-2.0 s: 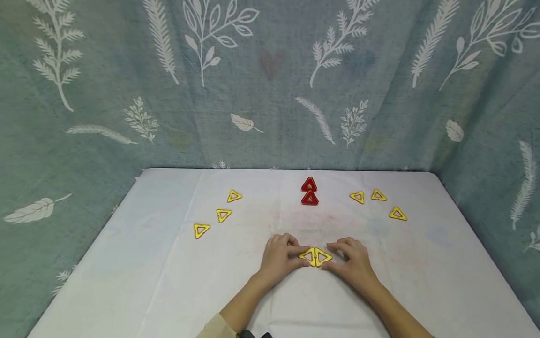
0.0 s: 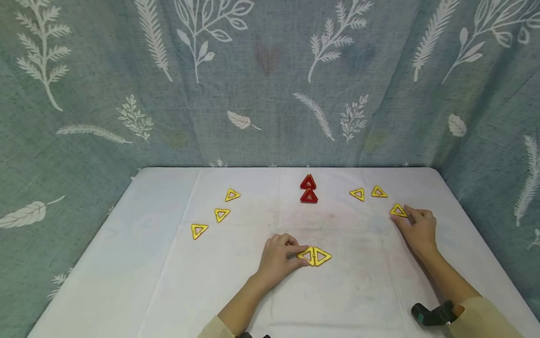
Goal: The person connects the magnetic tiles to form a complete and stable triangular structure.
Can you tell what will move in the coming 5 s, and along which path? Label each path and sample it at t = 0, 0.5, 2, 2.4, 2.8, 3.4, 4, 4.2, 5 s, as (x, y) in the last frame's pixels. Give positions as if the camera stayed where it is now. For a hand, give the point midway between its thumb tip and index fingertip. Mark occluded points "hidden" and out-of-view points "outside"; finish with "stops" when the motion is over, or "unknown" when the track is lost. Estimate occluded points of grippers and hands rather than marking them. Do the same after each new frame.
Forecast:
yellow and red triangular magnetic tile: (398, 211) (395, 212) (364, 245) (349, 251) (335, 254) (329, 254) (328, 254) (328, 254) (327, 262)
right hand: (390, 211) (386, 211) (354, 244) (338, 250) (324, 253) (317, 254) (316, 256) (315, 256) (330, 243)

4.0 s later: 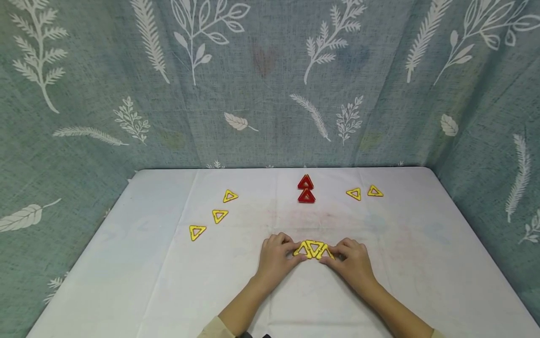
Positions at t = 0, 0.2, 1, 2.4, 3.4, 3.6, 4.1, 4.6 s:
yellow and red triangular magnetic tile: (326, 253) (326, 253) (325, 259) (324, 263) (324, 263) (324, 264) (323, 266) (324, 270)
yellow and red triangular magnetic tile: (354, 194) (354, 194) (354, 194) (354, 194) (351, 197) (349, 200) (343, 211) (338, 226)
right hand: (314, 255) (313, 256) (328, 242) (349, 196) (344, 197) (341, 200) (334, 210) (328, 225)

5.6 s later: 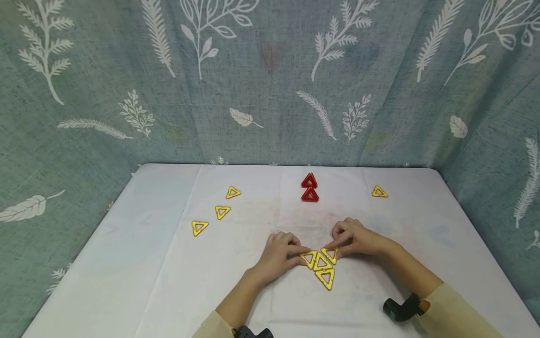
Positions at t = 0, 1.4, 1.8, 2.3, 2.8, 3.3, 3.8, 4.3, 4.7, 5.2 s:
yellow and red triangular magnetic tile: (310, 259) (310, 256) (312, 260) (309, 263) (309, 265) (308, 267) (315, 269) (322, 272) (323, 272) (325, 276)
yellow and red triangular magnetic tile: (327, 277) (331, 264) (335, 258) (331, 257) (330, 256) (329, 255) (326, 251) (328, 251) (330, 251) (328, 256)
yellow and red triangular magnetic tile: (331, 254) (324, 244) (320, 241) (314, 242) (315, 245) (314, 244) (318, 250) (321, 251) (321, 252) (318, 256)
left hand: (299, 256) (298, 255) (295, 251) (302, 240) (302, 246) (302, 248) (305, 251) (308, 254) (309, 254) (309, 249)
right hand: (319, 252) (327, 264) (328, 259) (326, 258) (327, 257) (327, 257) (316, 254) (317, 251) (317, 251) (311, 260)

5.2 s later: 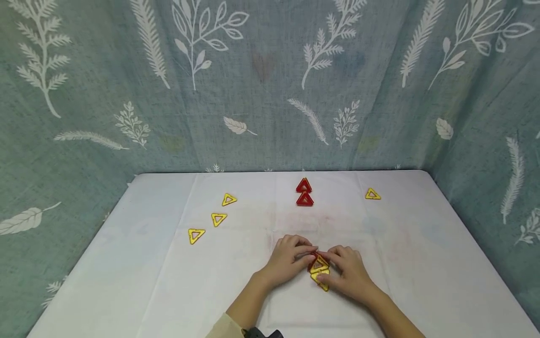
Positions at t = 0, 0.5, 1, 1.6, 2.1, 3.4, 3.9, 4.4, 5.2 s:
yellow and red triangular magnetic tile: (321, 279) (326, 275) (331, 272) (330, 265) (325, 264) (313, 252) (307, 242) (305, 228) (305, 217)
yellow and red triangular magnetic tile: (319, 265) (319, 266) (318, 267) (317, 266) (318, 266) (312, 252) (307, 242) (305, 228) (305, 217)
yellow and red triangular magnetic tile: (314, 259) (312, 263) (314, 266) (315, 265) (317, 265) (310, 250) (307, 240) (304, 227) (304, 216)
left hand: (305, 252) (301, 261) (303, 263) (303, 265) (305, 264) (298, 252) (293, 241) (290, 228) (289, 217)
right hand: (307, 263) (308, 270) (321, 269) (322, 266) (315, 260) (309, 254) (305, 245) (301, 231) (302, 218)

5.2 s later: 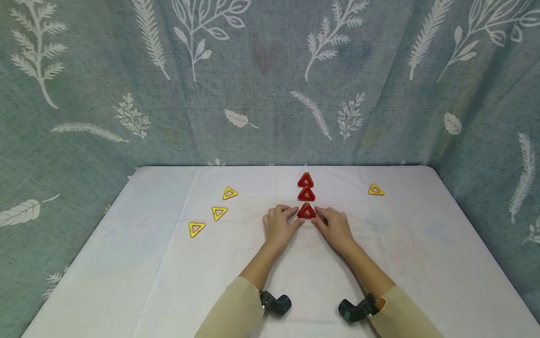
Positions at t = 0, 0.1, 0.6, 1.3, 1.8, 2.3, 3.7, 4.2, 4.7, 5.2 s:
yellow triangular magnetic tile: (196, 228) (196, 228) (196, 228) (196, 228) (196, 228) (196, 228) (206, 236) (223, 243) (245, 247) (264, 251)
yellow triangular magnetic tile: (376, 191) (376, 191) (376, 191) (376, 191) (376, 191) (376, 191) (373, 200) (368, 211) (361, 219) (354, 227)
left hand: (291, 213) (290, 214) (269, 225) (237, 242) (196, 256) (178, 238) (192, 236) (209, 242) (232, 247) (252, 252)
right hand: (303, 213) (304, 214) (309, 218) (324, 216) (337, 212) (362, 200) (362, 201) (355, 210) (348, 218) (340, 226)

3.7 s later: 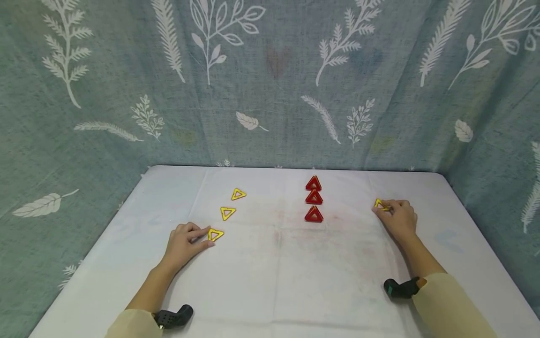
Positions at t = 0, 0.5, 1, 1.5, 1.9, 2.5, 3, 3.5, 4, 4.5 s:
yellow triangular magnetic tile: (215, 235) (232, 242) (253, 247) (272, 251) (284, 253) (297, 255) (305, 257) (307, 262) (312, 264) (312, 265)
yellow triangular magnetic tile: (381, 205) (376, 215) (369, 223) (361, 231) (355, 236) (344, 246) (328, 258) (326, 262) stops
left hand: (201, 234) (218, 241) (240, 247) (259, 252) (271, 253) (286, 255) (293, 258) stops
right hand: (370, 205) (362, 214) (355, 222) (347, 230) (341, 235) (329, 247) (314, 258) (311, 263) stops

